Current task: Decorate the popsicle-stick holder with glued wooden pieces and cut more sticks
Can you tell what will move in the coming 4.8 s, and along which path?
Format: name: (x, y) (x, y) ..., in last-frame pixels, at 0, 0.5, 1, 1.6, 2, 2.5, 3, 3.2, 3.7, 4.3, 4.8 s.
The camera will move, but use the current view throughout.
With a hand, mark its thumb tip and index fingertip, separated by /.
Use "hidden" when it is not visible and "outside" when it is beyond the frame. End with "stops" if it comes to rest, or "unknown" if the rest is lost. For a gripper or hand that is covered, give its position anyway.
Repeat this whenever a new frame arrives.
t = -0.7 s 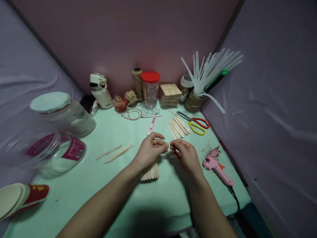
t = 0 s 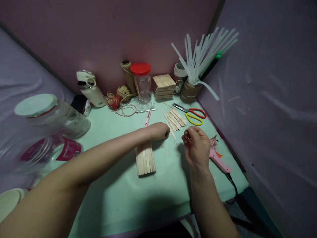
small wooden decoration piece: hidden hidden (162, 133) (151, 138) (153, 139) (154, 139) stops
tiny cut wooden piece: hidden hidden (173, 136) (155, 138) (156, 138) (156, 138) (157, 138) (157, 138) (169, 134) (166, 150) (166, 150)
left hand: (163, 136)/(166, 138) (164, 145)/(165, 148) (163, 131)/(162, 130) (153, 135)/(148, 131) (154, 136)/(149, 132) (154, 137)/(150, 131) (156, 137)/(153, 135) (157, 137)/(154, 135) (157, 134)/(154, 132) (155, 132)/(152, 130) (154, 132)/(152, 130)
right hand: (189, 127)/(190, 130) (190, 129)/(189, 131) (174, 132)/(174, 135) (154, 135)/(155, 138) (155, 136)/(157, 138) (155, 136)/(157, 139) (156, 135)/(157, 138) (157, 135)/(159, 139) (169, 134)/(169, 137) (170, 149)/(168, 151) (168, 149)/(166, 151)

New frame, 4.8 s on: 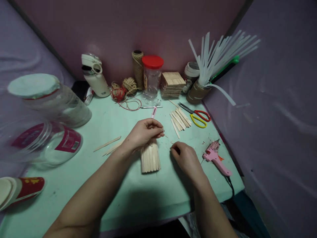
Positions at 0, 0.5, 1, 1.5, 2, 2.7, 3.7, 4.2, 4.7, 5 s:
small wooden decoration piece: (164, 135) (164, 131) (164, 132) (164, 132) (164, 132) (166, 132) (159, 128) (160, 129) stops
tiny cut wooden piece: (171, 149) (166, 130) (166, 132) (166, 132) (166, 132) (168, 131) (167, 135) (166, 130) (163, 130) (163, 130)
left hand: (165, 130)/(162, 127) (166, 130)/(163, 127) (165, 131)/(164, 128) (165, 133)/(164, 128) (164, 134)/(163, 126) (167, 132)/(162, 124) (160, 125)/(158, 123) (162, 127)/(160, 124) (163, 129)/(160, 125) (163, 129)/(161, 126)
right hand: (173, 148)/(171, 150) (166, 130)/(167, 130) (165, 129)/(166, 130) (166, 129)/(166, 131) (166, 129)/(166, 131) (171, 128)/(169, 130) (169, 135)/(166, 136) (166, 128)/(166, 129) (163, 128)/(164, 128) (163, 127)/(164, 128)

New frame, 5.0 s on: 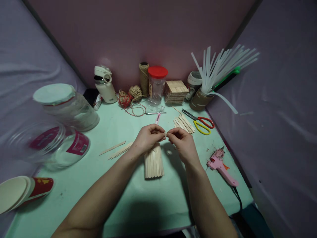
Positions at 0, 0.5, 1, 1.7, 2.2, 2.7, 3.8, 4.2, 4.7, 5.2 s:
tiny cut wooden piece: (167, 136) (167, 135) (167, 135) (168, 135) (167, 136) (167, 135) (171, 133) (173, 139) (174, 149) (180, 137)
right hand: (168, 133)/(168, 134) (167, 133)/(168, 134) (167, 134)/(168, 134) (169, 133)/(169, 134) (168, 134)/(169, 134) (168, 134)/(168, 134) (171, 131)/(170, 134) (173, 137)/(172, 140) (178, 149)/(176, 150) (182, 137)/(180, 140)

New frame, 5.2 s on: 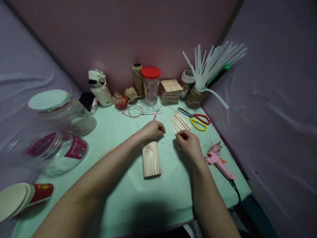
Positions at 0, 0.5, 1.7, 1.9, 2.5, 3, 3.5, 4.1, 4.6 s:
tiny cut wooden piece: (176, 135) (180, 132) (147, 124) (146, 123) (146, 123) (145, 123) (146, 123) (145, 123) (164, 132)
left hand: (163, 134)/(165, 134) (163, 143)/(165, 144) (148, 123)/(147, 124) (146, 122)/(145, 123) (145, 122)/(145, 122) (145, 123)/(145, 123) (144, 122)/(145, 122) (144, 122)/(145, 122) (150, 124)/(149, 125)
right hand: (178, 135)/(177, 137) (181, 132)/(180, 134) (147, 121)/(149, 124) (146, 120)/(148, 123) (146, 121)/(146, 124) (145, 121)/(146, 123) (146, 122)/(146, 123) (146, 122)/(146, 123) (163, 132)/(163, 135)

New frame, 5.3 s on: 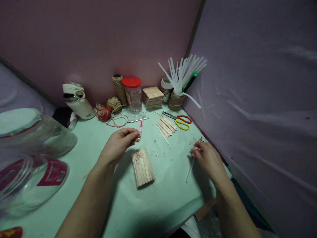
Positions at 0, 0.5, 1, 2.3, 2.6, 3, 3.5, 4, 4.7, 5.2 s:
pink hot glue gun: (200, 151) (201, 155) (199, 149) (174, 163) (174, 163) (175, 163) (175, 162) (177, 162) (195, 152) (195, 160)
small wooden decoration piece: (140, 135) (130, 128) (141, 134) (152, 143) (152, 143) (152, 143) (152, 143) (152, 143) (144, 136) (141, 135)
left hand: (141, 132)/(139, 133) (133, 128)/(130, 128) (143, 133)/(141, 134) (153, 143)/(153, 144) (153, 143)/(153, 144) (154, 143)/(153, 144) (153, 143)/(153, 144) (153, 142)/(152, 143) (145, 134)/(144, 136) (141, 134)/(141, 135)
right hand: (193, 148)/(192, 146) (201, 158)/(203, 152) (201, 151)/(192, 149) (187, 162)/(175, 162) (187, 163)/(175, 164) (187, 164)/(176, 166) (188, 164)/(177, 168) (187, 163)/(177, 169) (197, 156)/(196, 150) (179, 150)/(177, 150)

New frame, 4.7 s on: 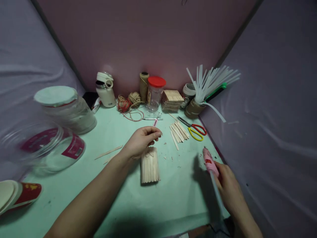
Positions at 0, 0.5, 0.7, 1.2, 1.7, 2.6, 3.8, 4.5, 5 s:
pink hot glue gun: (211, 165) (212, 173) stops
small wooden decoration piece: (161, 134) (158, 132) (158, 134) (159, 135) (145, 125) stops
tiny cut wooden piece: (172, 159) (172, 159) (172, 159) (168, 138) (147, 124) stops
left hand: (164, 133)/(161, 135) (159, 132)/(158, 133) (159, 133)/(158, 133) (160, 134)/(159, 136) (147, 124)/(145, 125) (148, 124)/(145, 125) (147, 124)/(145, 125) (146, 123)/(144, 124) (146, 122)/(144, 124)
right hand: (209, 169)/(208, 163) (190, 158)/(188, 157) (174, 156)/(172, 159) (168, 138)/(168, 139) (147, 124)/(148, 124) (146, 123)/(147, 123) (145, 124)/(147, 123) (147, 122)/(147, 122) (146, 121)/(148, 125)

